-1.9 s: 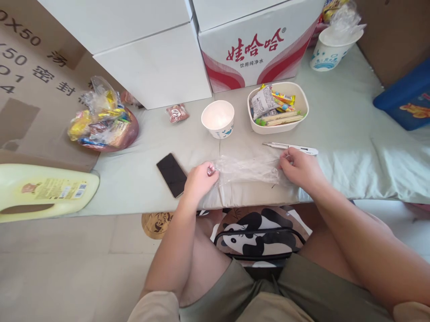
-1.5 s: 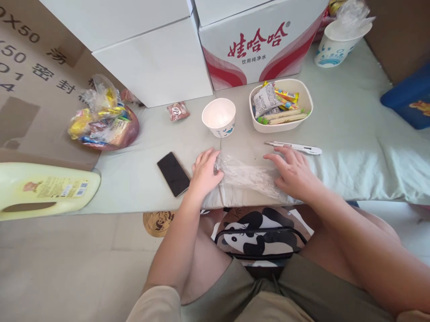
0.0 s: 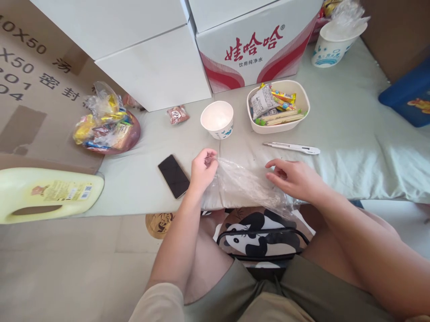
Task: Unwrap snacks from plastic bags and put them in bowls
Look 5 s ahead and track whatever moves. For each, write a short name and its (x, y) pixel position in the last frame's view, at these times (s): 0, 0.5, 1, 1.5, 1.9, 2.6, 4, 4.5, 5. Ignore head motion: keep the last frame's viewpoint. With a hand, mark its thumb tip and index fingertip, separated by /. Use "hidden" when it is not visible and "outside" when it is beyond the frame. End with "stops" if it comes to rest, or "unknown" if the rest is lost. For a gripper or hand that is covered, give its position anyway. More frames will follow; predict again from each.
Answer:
clear plastic bag: (247, 186) (254, 190) (255, 174) (245, 169) (245, 173) (249, 176) (251, 175) (250, 169) (248, 177)
left hand: (215, 161)/(217, 156) (220, 158)/(219, 157) (230, 156)/(228, 169) (237, 161)/(221, 150) (244, 162)/(243, 158) (239, 168)/(237, 170) (247, 174)/(239, 154) (244, 168)/(242, 164) (238, 164)/(237, 162)
right hand: (268, 174)/(266, 170) (251, 179)/(254, 183) (255, 152)/(256, 157) (255, 155)/(251, 153) (248, 164)/(250, 161) (257, 163)/(253, 169) (254, 163)/(259, 150) (250, 164)/(253, 165) (256, 167)/(254, 165)

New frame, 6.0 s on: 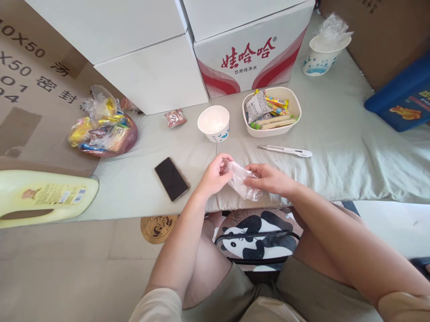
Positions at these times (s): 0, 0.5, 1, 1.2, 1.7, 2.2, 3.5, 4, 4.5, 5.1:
clear plastic bag: (243, 182) (244, 179) (241, 174) (246, 175) (242, 175) (241, 164) hidden hidden hidden hidden
clear plastic wrapper: (175, 119) (175, 119) (175, 119) (175, 119) (175, 119) (175, 119) (175, 119) (166, 119) (154, 120) (246, 151)
red-brown snack packet: (175, 119) (175, 119) (175, 119) (175, 119) (175, 119) (175, 119) (175, 119) (166, 119) (154, 120) (246, 151)
left hand: (233, 175)/(233, 163) (240, 173)/(239, 165) (236, 169)/(236, 161) (244, 173)/(244, 165) (244, 171)/(242, 167) (235, 160)/(232, 161) (201, 103)/(201, 103) unknown
right hand: (242, 184)/(243, 180) (242, 180)/(243, 180) (242, 176)/(243, 177) (244, 175)/(240, 174) (246, 171)/(245, 167) (253, 167)/(251, 167) (248, 167)/(244, 169) (247, 169)/(242, 170) (245, 175)/(239, 175) (280, 156)/(270, 151)

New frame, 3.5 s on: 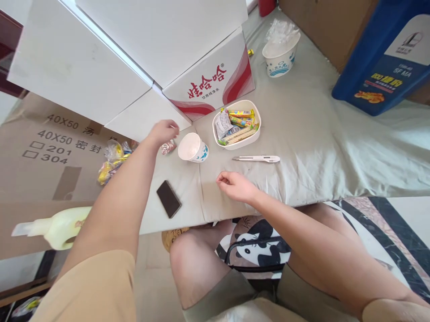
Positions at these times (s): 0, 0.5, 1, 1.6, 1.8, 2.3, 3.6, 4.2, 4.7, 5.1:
clear plastic wrapper: (168, 147) (159, 151) (147, 155) (224, 166) (222, 164) (214, 169) (219, 170) stops
red-brown snack packet: (168, 147) (159, 151) (147, 155) (224, 166) (222, 164) (214, 169) (219, 170) stops
white utility knife: (258, 158) (258, 158) (258, 158) (258, 158) (257, 158) (237, 164) (228, 171) (227, 176) stops
right hand: (219, 184)/(217, 186) (218, 186)/(215, 187) (217, 192)/(213, 192) (245, 169)/(238, 165) (260, 161)/(257, 154) (240, 170)/(239, 172) (230, 175)/(235, 182) (230, 178)/(234, 184) (232, 175)/(237, 185) (231, 175)/(238, 184)

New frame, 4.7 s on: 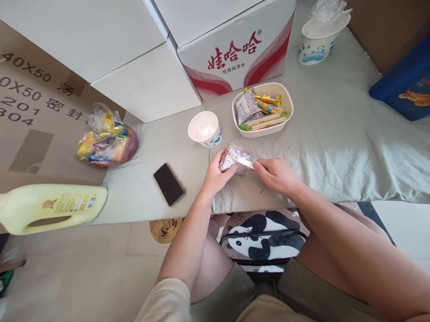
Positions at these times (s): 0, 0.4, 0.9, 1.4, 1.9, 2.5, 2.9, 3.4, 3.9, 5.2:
clear plastic wrapper: (234, 159) (235, 159) (235, 159) (236, 160) (236, 161) (236, 162) (232, 163) (229, 167) (229, 168) (237, 163)
red-brown snack packet: (233, 159) (234, 159) (233, 159) (235, 160) (235, 161) (234, 162) (231, 164) (232, 169) (231, 170) (237, 163)
white utility knife: (248, 164) (248, 163) (248, 163) (247, 164) (247, 164) (267, 154) (272, 156) stops
left hand: (237, 166)/(229, 148) (237, 165)/(229, 148) (238, 165)/(230, 149) (237, 166)/(232, 151) (237, 166)/(232, 151) (236, 166)/(230, 151) (236, 169)/(231, 158) (214, 152)/(213, 156) (216, 154)/(214, 156) (216, 168)/(215, 169)
right hand: (254, 164)/(255, 175) (254, 164)/(258, 175) (253, 163)/(250, 167) (252, 165)/(251, 172) (253, 164)/(244, 162) (270, 157)/(267, 154) (262, 160)/(257, 157) (247, 170)/(240, 167) (246, 171)/(241, 168) (268, 154)/(260, 155)

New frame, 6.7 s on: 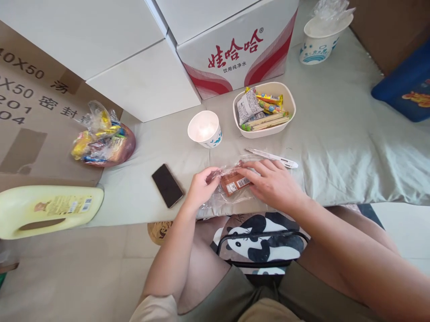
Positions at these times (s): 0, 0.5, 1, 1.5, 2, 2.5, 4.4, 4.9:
clear plastic wrapper: (225, 190) (225, 179) (240, 178) (242, 180) (251, 167) (259, 166) (238, 212) (239, 207)
red-brown snack packet: (235, 182) (251, 168) (288, 116) (267, 106) (353, 77) (357, 40) hidden hidden
white rectangular bowl of snacks: (264, 110) (264, 110) (264, 110) (264, 109) (330, 87) (333, 55) hidden (313, 25)
pink translucent bowl: (110, 147) (110, 147) (110, 147) (110, 147) (110, 147) (110, 147) (119, 140) (108, 92)
bunch of colorful wrapped snacks: (99, 138) (99, 138) (99, 138) (99, 138) (99, 138) (99, 138) (135, 120) (147, 150)
left hand: (223, 177)/(223, 172) (212, 161)/(211, 164) (223, 158)/(225, 160) (225, 158)/(228, 162) (229, 149)/(229, 152) (237, 149)/(236, 154) (225, 208)/(234, 200) (226, 210)/(234, 202)
right hand: (254, 182)/(237, 171) (248, 176)/(242, 157) (282, 127)/(292, 105) (262, 138)/(260, 126) (325, 106)/(313, 101) (322, 94)/(325, 83) (99, 136)/(114, 144) (123, 105)/(115, 117)

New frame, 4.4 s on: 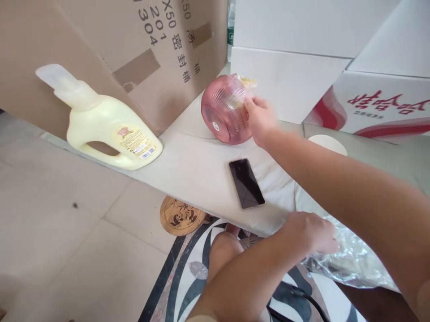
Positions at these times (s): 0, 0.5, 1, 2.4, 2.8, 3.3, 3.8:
clear plastic wrapper: (349, 255) (354, 251) (362, 246) (343, 202) (380, 210) stops
pink translucent bowl: (228, 109) (329, 68) hidden outside stops
bunch of colorful wrapped snacks: (236, 100) (241, 133) (252, 130) stops
left hand: (334, 242)/(329, 236) (337, 246)/(328, 238) (342, 236)/(335, 236) (319, 204)/(319, 207) (328, 206)/(317, 209) (334, 213)/(313, 208) (332, 205)/(318, 207)
right hand: (243, 97)/(238, 111) (367, 89)/(385, 97) unknown

